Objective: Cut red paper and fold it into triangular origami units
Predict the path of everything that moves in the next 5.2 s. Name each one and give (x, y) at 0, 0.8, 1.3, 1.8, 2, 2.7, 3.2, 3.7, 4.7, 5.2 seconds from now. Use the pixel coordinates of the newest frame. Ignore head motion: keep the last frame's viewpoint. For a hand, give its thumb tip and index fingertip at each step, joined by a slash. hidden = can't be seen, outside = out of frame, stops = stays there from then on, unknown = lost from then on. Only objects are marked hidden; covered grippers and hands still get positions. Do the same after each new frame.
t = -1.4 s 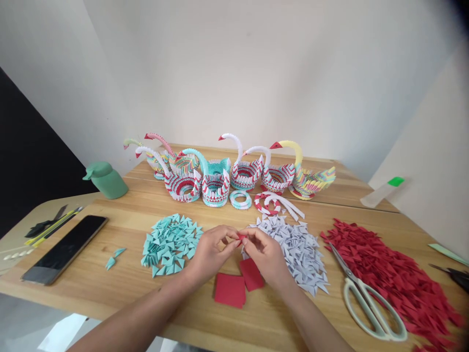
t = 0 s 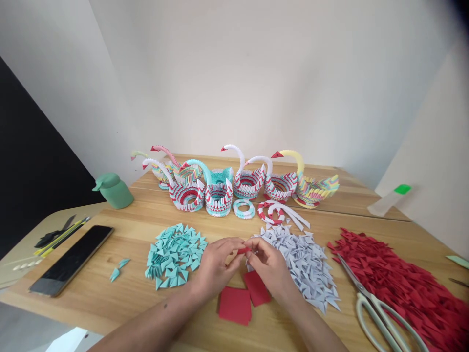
left hand: (240, 255)/(248, 250) (236, 247)/(240, 235) (243, 253)/(244, 238) (240, 253)/(244, 237) (238, 251)/(242, 235) (240, 253)/(244, 244) (236, 251)/(243, 256) (237, 249)/(242, 256) (241, 254)/(242, 263) (243, 247)/(240, 256)
right hand: (246, 251)/(243, 250) (248, 246)/(241, 243) (244, 251)/(239, 249) (247, 249)/(241, 247) (246, 249)/(241, 248) (249, 250)/(245, 249) (247, 251)/(243, 250) (248, 250)/(242, 249) (249, 252)/(240, 246) (248, 252)/(237, 241)

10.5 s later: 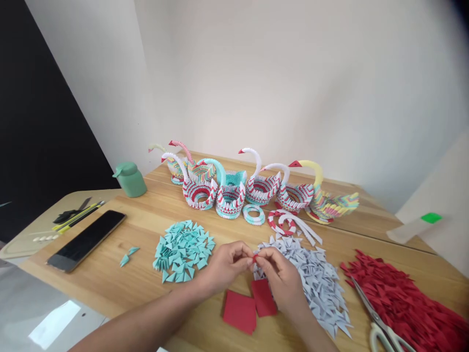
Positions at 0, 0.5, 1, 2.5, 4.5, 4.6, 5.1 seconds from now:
small folded red paper piece: (254, 258) (255, 254) (255, 256) (255, 255) (246, 244) stops
white-handled scissors: (380, 325) (380, 325) (380, 325) (380, 325) hidden (318, 318) (285, 298)
left hand: (255, 261)/(253, 263) (260, 259)/(253, 262) (259, 256)/(255, 258) (253, 255)/(256, 259) (245, 239)/(247, 247) stops

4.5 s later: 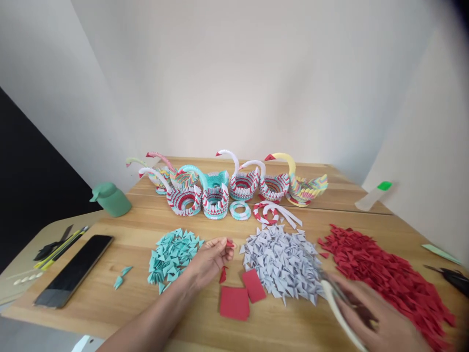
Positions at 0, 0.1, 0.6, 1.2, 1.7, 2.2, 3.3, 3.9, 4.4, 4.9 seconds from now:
white-handled scissors: hidden (295, 295) (267, 286) (268, 287) (268, 286) (265, 286) (263, 285) (257, 283) (305, 288) (348, 292)
left hand: (228, 240)/(231, 245) (229, 240)/(232, 246) (229, 239)/(233, 244) (229, 240)/(233, 245) (233, 242)/(236, 245) (225, 236)/(230, 241) (228, 237)/(231, 242) (231, 240)/(232, 243) (219, 231)/(222, 235) (225, 236)/(227, 242)

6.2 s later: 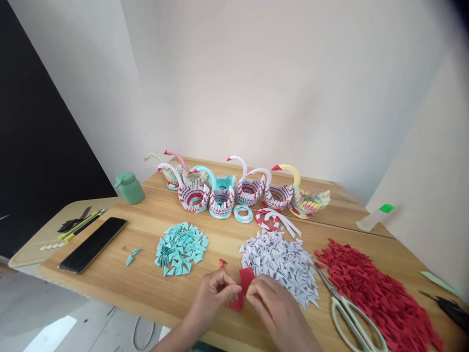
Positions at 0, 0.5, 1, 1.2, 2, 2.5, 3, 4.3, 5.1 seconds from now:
small folded red paper piece: (241, 290) (229, 265) (231, 268) (230, 267) (224, 247) stops
wide stack of red paper sheets: (236, 302) (236, 302) (236, 302) (236, 302) (236, 302) (236, 302) (236, 302) (228, 291) (228, 290)
red triangular origami unit: (222, 266) (222, 266) (222, 266) (222, 266) (222, 266) (225, 255) (225, 256) (225, 252) (225, 252)
left hand: (242, 283)/(233, 290) (227, 262)/(226, 264) (224, 274)/(234, 272) (225, 272)/(231, 275) (221, 265)/(223, 261) (228, 246)/(233, 239) (229, 250)/(234, 248) (229, 308)/(234, 271) (219, 297)/(230, 271)

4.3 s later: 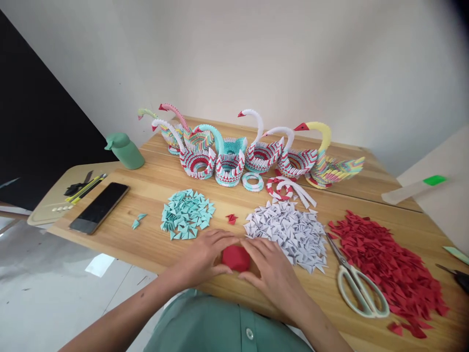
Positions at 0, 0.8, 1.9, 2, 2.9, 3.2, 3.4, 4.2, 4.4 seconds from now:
narrow red paper sheet: hidden hidden hidden (252, 253) (268, 261) (275, 265) (273, 267) (273, 269) (264, 268)
left hand: (236, 274)/(242, 242) (226, 261)/(237, 241) (226, 262)/(235, 240) (227, 265)/(236, 241) (224, 259)/(227, 234) (231, 266)/(241, 254) (235, 261)/(245, 249) (217, 242)/(223, 224) (213, 243)/(223, 227)
right hand: (240, 270)/(239, 242) (247, 234)/(240, 231) (252, 262)/(243, 258) (261, 260)/(253, 255) (278, 263)/(268, 264) (285, 269)/(278, 269) (284, 268)/(278, 273) (282, 266)/(270, 263) (274, 266)/(263, 264)

